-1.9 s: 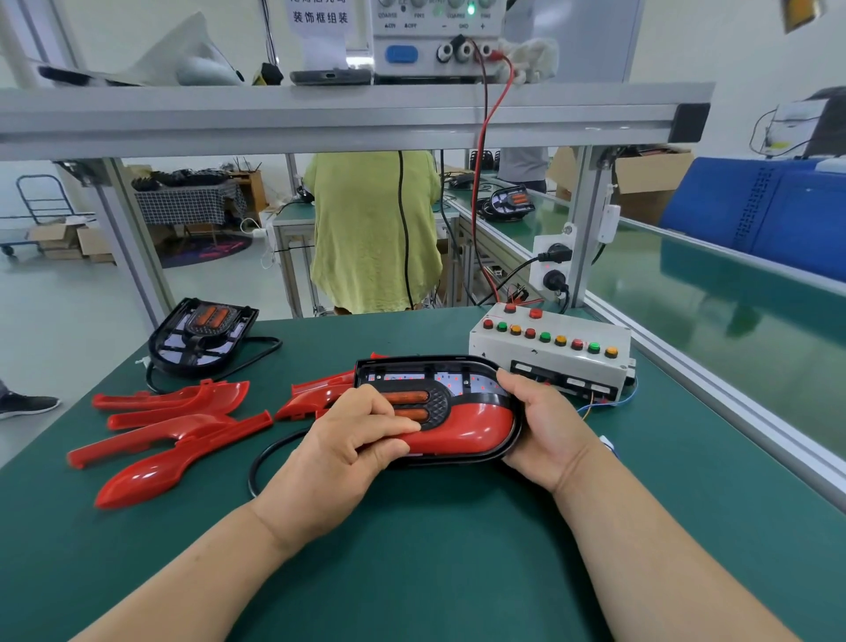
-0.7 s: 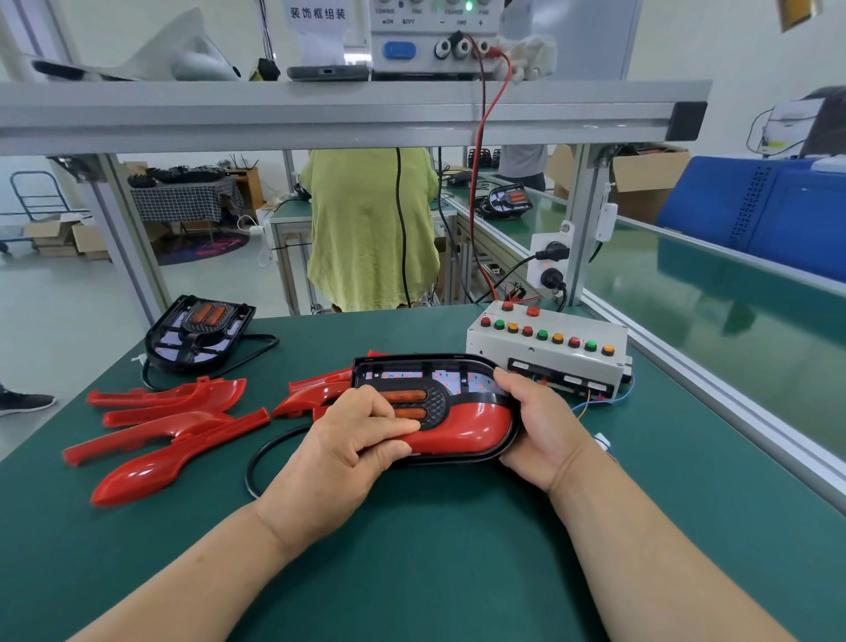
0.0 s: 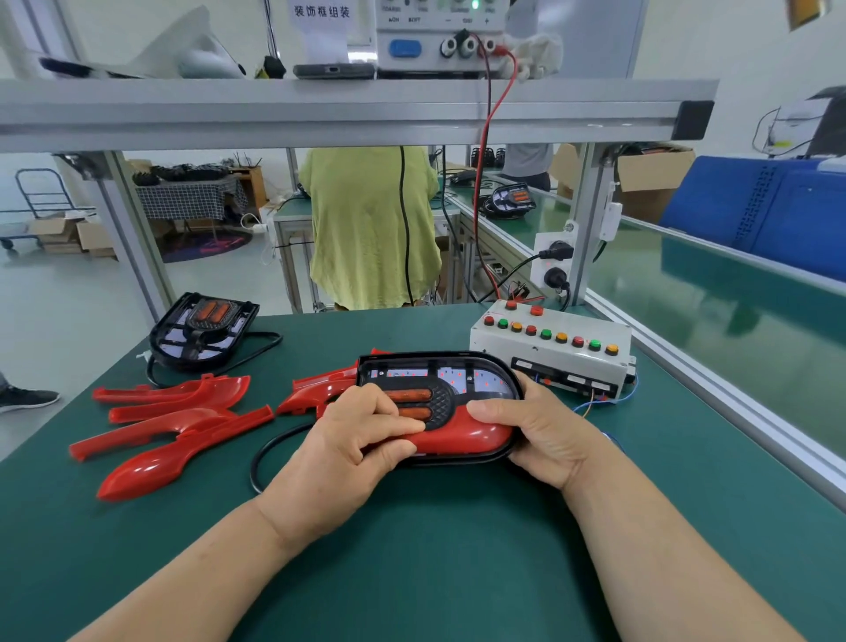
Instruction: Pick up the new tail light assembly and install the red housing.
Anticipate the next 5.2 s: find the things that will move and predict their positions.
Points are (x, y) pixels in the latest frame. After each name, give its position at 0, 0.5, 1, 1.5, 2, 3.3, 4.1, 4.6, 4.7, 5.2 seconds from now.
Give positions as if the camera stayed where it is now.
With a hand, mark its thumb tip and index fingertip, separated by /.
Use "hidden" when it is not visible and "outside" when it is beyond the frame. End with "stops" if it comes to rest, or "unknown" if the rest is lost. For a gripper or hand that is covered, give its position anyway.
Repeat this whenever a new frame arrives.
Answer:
black tail light assembly with cable: (439, 404) (441, 400) (437, 403) (436, 405) (438, 406) (438, 423) (430, 429) stops
red housing piece: (453, 436) (445, 430) (441, 434) (441, 437) (443, 439) (451, 454) (445, 459) stops
red housing piece: (177, 454) (177, 454) (177, 454) (177, 454) (177, 454) (254, 395) (413, 357) (409, 374) (408, 373) (406, 366)
left hand: (412, 443)/(424, 423) (367, 412)/(363, 453) (372, 420)/(389, 441) (374, 424)/(389, 443) (380, 432)/(384, 451) (265, 398)/(265, 392) (349, 379)/(349, 355) (355, 397)/(367, 372) (354, 396)/(368, 369) (345, 385)/(362, 361)
right hand: (464, 418)/(453, 375) (477, 410)/(457, 372) (467, 413)/(455, 374) (467, 416)/(455, 377) (468, 416)/(455, 377) (489, 356)/(452, 379) stops

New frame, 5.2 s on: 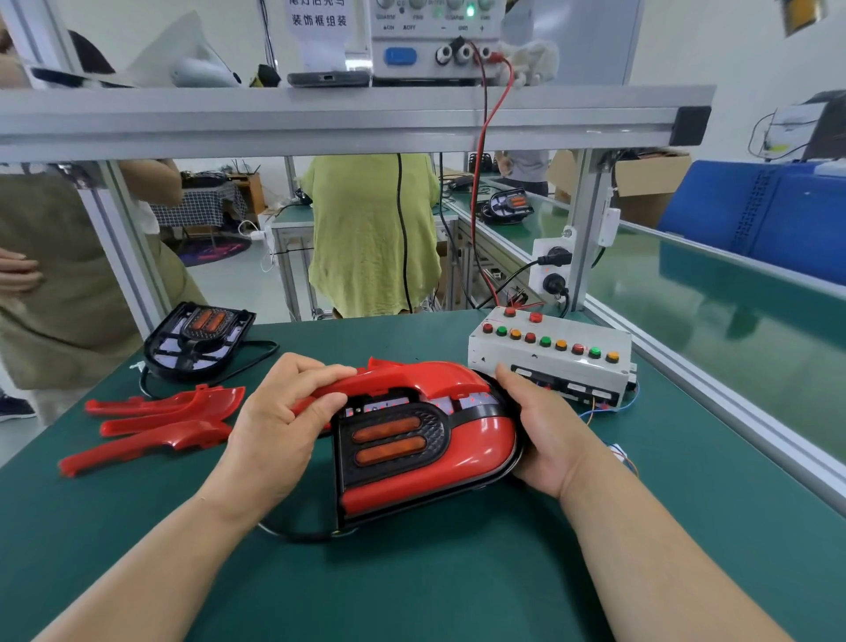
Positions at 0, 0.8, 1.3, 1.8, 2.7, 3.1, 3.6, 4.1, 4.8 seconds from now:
red housing piece: (403, 377) (414, 384) (413, 382) (413, 382) (416, 389) (416, 389) (416, 388) (414, 387) (415, 395)
left hand: (341, 397)/(358, 372) (355, 403)/(373, 377) (353, 398)/(371, 374) (353, 400)/(372, 375) (354, 403)/(374, 379) (356, 409)/(374, 381) (349, 404)/(371, 379) (349, 404)/(370, 377) (356, 410)/(375, 384)
right hand: (494, 363)/(457, 379) (488, 363)/(452, 381) (489, 361)/(456, 377) (495, 360)/(460, 370) (494, 358)/(460, 373) (504, 354)/(462, 369) (503, 355)/(459, 371) (468, 366)/(446, 381) (461, 388)/(446, 381)

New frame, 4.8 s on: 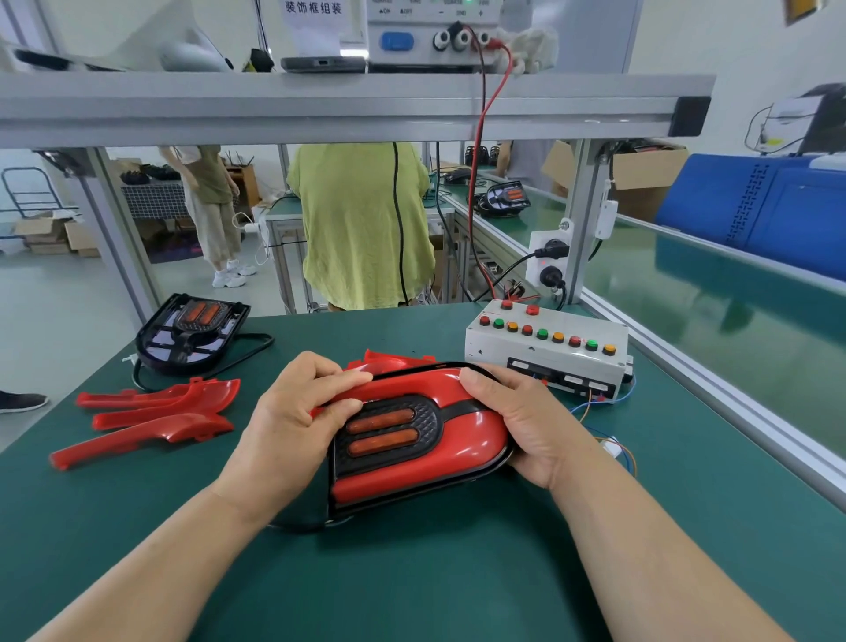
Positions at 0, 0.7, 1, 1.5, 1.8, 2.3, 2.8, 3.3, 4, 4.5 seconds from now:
left hand: (353, 402)/(371, 376) (346, 374)/(385, 383) (349, 381)/(382, 390) (357, 399)/(370, 373) (362, 401)/(375, 378) (352, 395)/(367, 374) (352, 398)/(367, 371) (354, 397)/(365, 372) (354, 396)/(373, 371) (354, 397)/(375, 377)
right hand: (458, 379)/(444, 373) (464, 380)/(450, 369) (462, 379)/(449, 369) (489, 341)/(452, 360) (452, 386)/(443, 366) (448, 408)/(441, 366) (472, 352)/(442, 375) (490, 349)/(451, 361) (452, 381)/(438, 376) (448, 382)/(438, 381)

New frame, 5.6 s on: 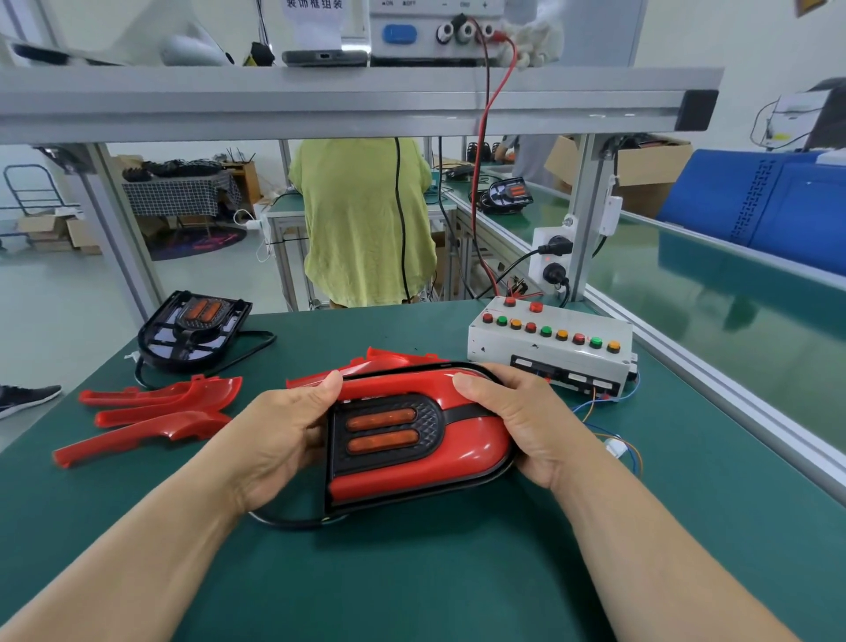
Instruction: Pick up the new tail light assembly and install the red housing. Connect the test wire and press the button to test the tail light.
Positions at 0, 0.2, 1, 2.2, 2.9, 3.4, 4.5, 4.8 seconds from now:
black tail light assembly with cable: (418, 432) (415, 433) (419, 434) (437, 482) stops
red housing piece: (428, 467) (424, 468) (429, 472) (436, 495) stops
red housing piece: (414, 387) (412, 386) (416, 389) (448, 444) stops
test wire with white connector: (616, 447) (616, 447) (616, 447) hidden hidden (448, 390) (459, 368) (449, 377)
left hand: (342, 379)/(371, 399) (347, 374)/(377, 390) (350, 376)/(366, 400) (329, 375)/(341, 414) (379, 368)/(384, 354) (433, 387)/(428, 347) (366, 381)/(386, 389) (380, 381)/(403, 386)
right hand: (452, 386)/(443, 374) (451, 388)/(441, 375) (448, 383)/(444, 374) (497, 452)/(477, 449) (428, 390)/(407, 361) (409, 401)/(401, 366) (458, 368)/(457, 369) (450, 389)/(444, 376)

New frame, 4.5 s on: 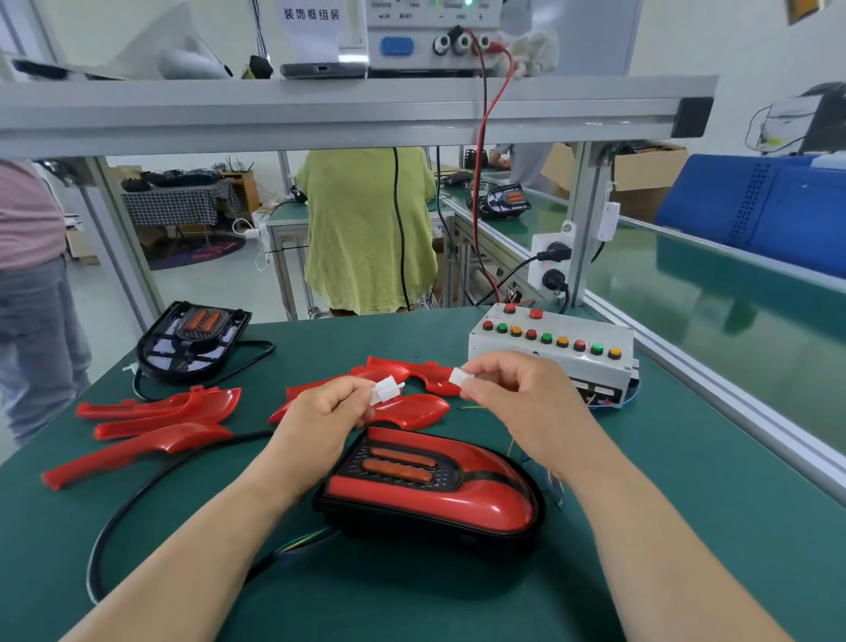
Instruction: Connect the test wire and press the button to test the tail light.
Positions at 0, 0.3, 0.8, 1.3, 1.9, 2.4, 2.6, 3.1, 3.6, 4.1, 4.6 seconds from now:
test wire with white connector: (460, 379) (450, 388) (435, 402) (432, 403) (420, 406) (421, 409) (424, 411) (428, 410) (474, 394) (505, 380) (498, 386)
left hand: (366, 391)/(387, 399) (381, 392)/(404, 396) (404, 404)/(424, 388) (408, 407)/(423, 407) (397, 409)/(398, 392) (406, 415)/(408, 400) (411, 417)/(410, 404) (409, 421)/(409, 410) (395, 396)/(416, 396) (419, 375)/(440, 396) (459, 368)/(475, 320)
right hand: (459, 377)/(458, 379) (451, 398)/(445, 386) (439, 412)/(427, 393) (436, 412)/(424, 397) (426, 420)/(430, 408) (432, 420)/(429, 410) (435, 422)/(431, 411) (439, 419)/(433, 408) (491, 401)/(483, 400) (517, 390)/(511, 390) (509, 397)/(506, 397)

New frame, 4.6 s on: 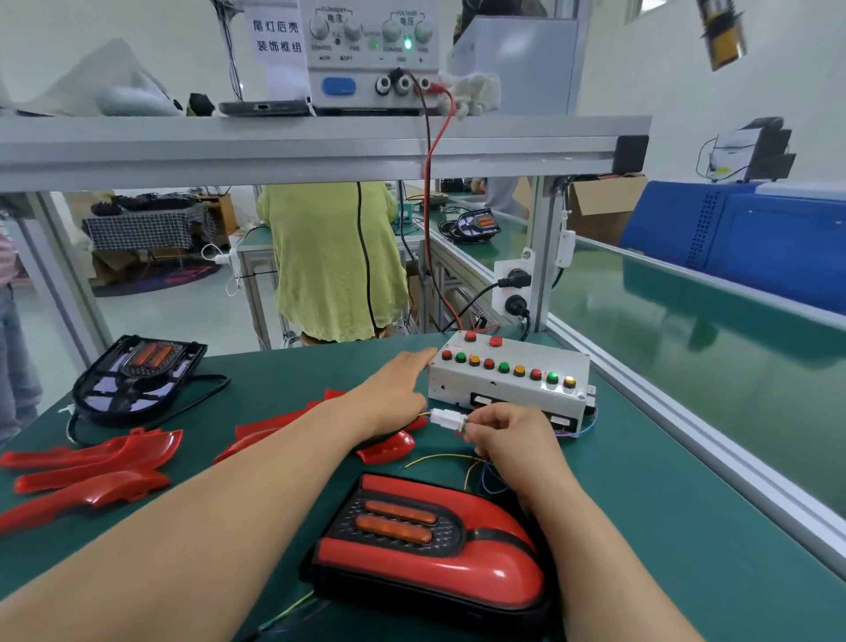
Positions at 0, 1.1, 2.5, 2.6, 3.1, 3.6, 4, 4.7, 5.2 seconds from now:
test wire with white connector: (452, 420) (448, 424) (450, 430) (450, 430) (450, 430) (450, 430) (450, 430) (445, 430) (417, 438)
left hand: (417, 400)/(433, 350) (436, 396)/(448, 343) (433, 383)/(480, 341) (431, 383)/(481, 342) (430, 382)/(470, 335) (430, 383)/(469, 333) (417, 393)/(451, 343) (379, 429)/(368, 468) (401, 450)/(413, 407)
right hand: (465, 430)/(460, 431) (460, 430)/(458, 431) (502, 411)/(506, 411) (499, 415)/(504, 416) (504, 414)/(509, 409) (506, 415)/(507, 406) (506, 415)/(508, 410) (449, 423)/(463, 429) (423, 443)/(419, 438)

